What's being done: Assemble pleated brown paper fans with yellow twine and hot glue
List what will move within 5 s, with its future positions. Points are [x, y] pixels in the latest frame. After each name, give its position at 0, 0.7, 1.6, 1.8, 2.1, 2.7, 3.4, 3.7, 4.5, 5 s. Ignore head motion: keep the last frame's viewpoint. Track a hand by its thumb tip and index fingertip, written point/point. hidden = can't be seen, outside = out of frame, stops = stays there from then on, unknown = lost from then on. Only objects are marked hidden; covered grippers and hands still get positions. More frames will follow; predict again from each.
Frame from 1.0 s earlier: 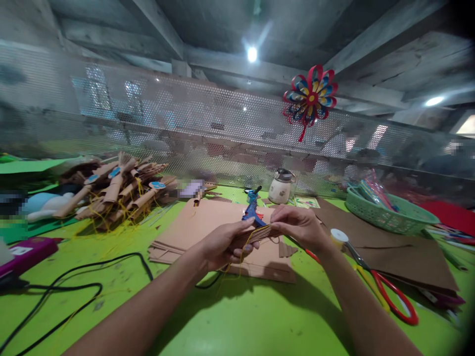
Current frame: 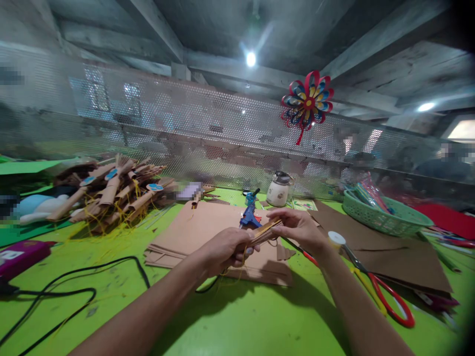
pleated brown paper fan with yellow twine: [258, 236] [264, 241] [267, 237] [262, 230] [258, 229] [258, 233] [258, 234] [256, 233] [260, 240] [260, 246]
left hand: [257, 238]/[257, 251] [261, 241]/[262, 258] [264, 241]/[263, 259] [258, 235]/[260, 249] [254, 233]/[255, 247] [251, 234]/[250, 250] [251, 238]/[251, 249] [249, 235]/[250, 246] [253, 242]/[252, 256] [254, 247]/[252, 262]
right hand: [275, 232]/[269, 217] [283, 238]/[278, 227] [286, 257]/[283, 262] [250, 271]/[248, 270] [248, 269]/[244, 280] [244, 283]/[248, 296] [345, 227]/[339, 228] [308, 255]/[300, 261] [299, 227]/[291, 228] [277, 230]/[270, 236]

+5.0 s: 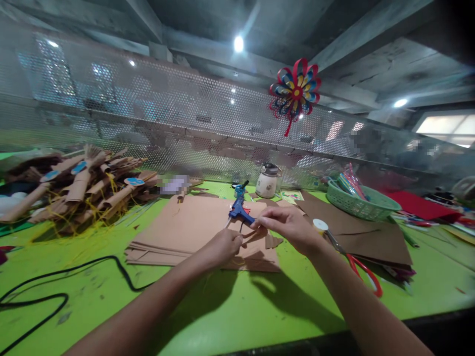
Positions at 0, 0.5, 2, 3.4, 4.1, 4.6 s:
right hand: [264, 221]/[257, 227] [283, 209]/[276, 208] [238, 250]/[229, 252] [267, 237]/[260, 235] [269, 238]/[262, 230] [273, 236]/[264, 231]

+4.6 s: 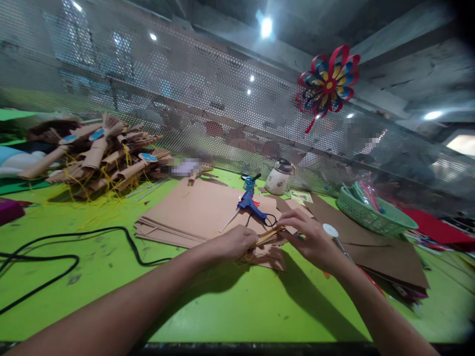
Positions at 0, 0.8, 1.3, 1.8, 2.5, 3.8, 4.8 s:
pleated brown paper fan with yellow twine: [263, 238] [262, 242] [261, 243] [262, 247] [269, 238] stops
right hand: [285, 233]/[276, 227] [270, 249]/[267, 246] [270, 249]/[266, 243] [269, 252]/[262, 247] [294, 239]/[287, 224] [283, 238]/[291, 208] [288, 240]/[281, 232]

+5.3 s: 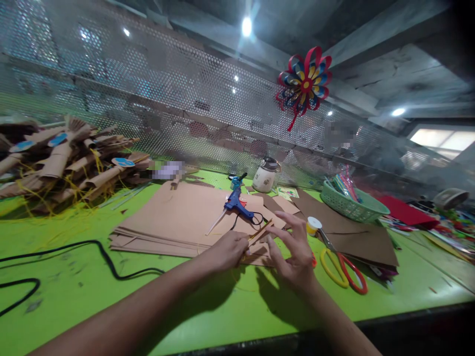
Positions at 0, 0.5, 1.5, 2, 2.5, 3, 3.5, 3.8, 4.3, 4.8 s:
pleated brown paper fan with yellow twine: [255, 237] [259, 246] [264, 259] [263, 260] [251, 280] [251, 269] [248, 265] [258, 254] [256, 247] [257, 254]
left hand: [251, 245]/[247, 257] [252, 253]/[253, 267] [254, 261]/[262, 274] [252, 261]/[270, 273] [265, 270]/[273, 298] [264, 266]/[263, 278] [263, 257]/[264, 267] [265, 249]/[260, 262] [268, 248]/[263, 259] [267, 257]/[256, 265]
right hand: [274, 239]/[268, 229] [279, 244]/[272, 237] [292, 251]/[291, 260] [296, 259]/[283, 260] [290, 273]/[274, 277] [284, 264]/[272, 256] [285, 251]/[277, 246] [274, 251]/[266, 232] [262, 239]/[259, 239] [270, 236]/[257, 233]

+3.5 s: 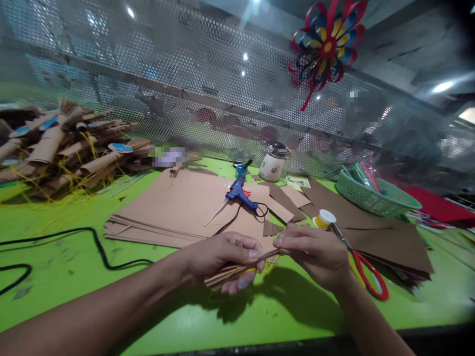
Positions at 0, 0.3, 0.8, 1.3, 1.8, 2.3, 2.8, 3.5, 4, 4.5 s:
pleated brown paper fan with yellow twine: [243, 266] [256, 253] [255, 244] [256, 252] [258, 259] [258, 255] [251, 262] [248, 267] [245, 267] [253, 260]
left hand: [262, 258]/[263, 270] [265, 248]/[259, 261] [268, 248]/[263, 258] [266, 257]/[255, 265] [266, 256]/[257, 263] [269, 255]/[260, 263] [265, 253]/[271, 265] [260, 247]/[268, 266] [264, 254]/[265, 263] [261, 252]/[272, 265]
right hand: [289, 252]/[279, 247] [276, 251]/[267, 227] [262, 237]/[259, 235] [272, 233]/[258, 227] [276, 230]/[262, 216] [266, 237]/[262, 217] [295, 224]/[265, 219] [280, 244]/[264, 233] [277, 239]/[262, 240] [282, 232]/[268, 232]

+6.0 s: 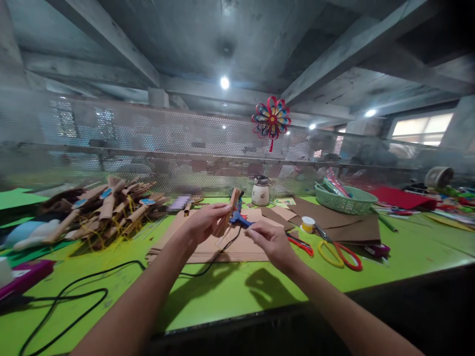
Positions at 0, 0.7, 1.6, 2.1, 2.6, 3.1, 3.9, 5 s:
pleated brown paper fan with yellow twine: [226, 214] [220, 215] [223, 222] [228, 218] [222, 221] [224, 219] [233, 225] [230, 224]
blue hot glue gun: [237, 217] [237, 217] [237, 217] [237, 217] [236, 215] [255, 199] [262, 203] [255, 211]
left hand: [234, 210]/[238, 210] [224, 206]/[226, 208] [226, 213]/[228, 213] [234, 213]/[236, 215] [227, 211]/[230, 213] [227, 212]/[231, 214] [237, 219]/[242, 224] [237, 215]/[241, 218]
right hand: [249, 232]/[245, 237] [225, 238]/[221, 252] [221, 268]/[222, 280] [249, 238]/[250, 245] [238, 223]/[239, 219] [254, 207]/[255, 208] [250, 212]/[253, 211] [240, 220]/[244, 220]

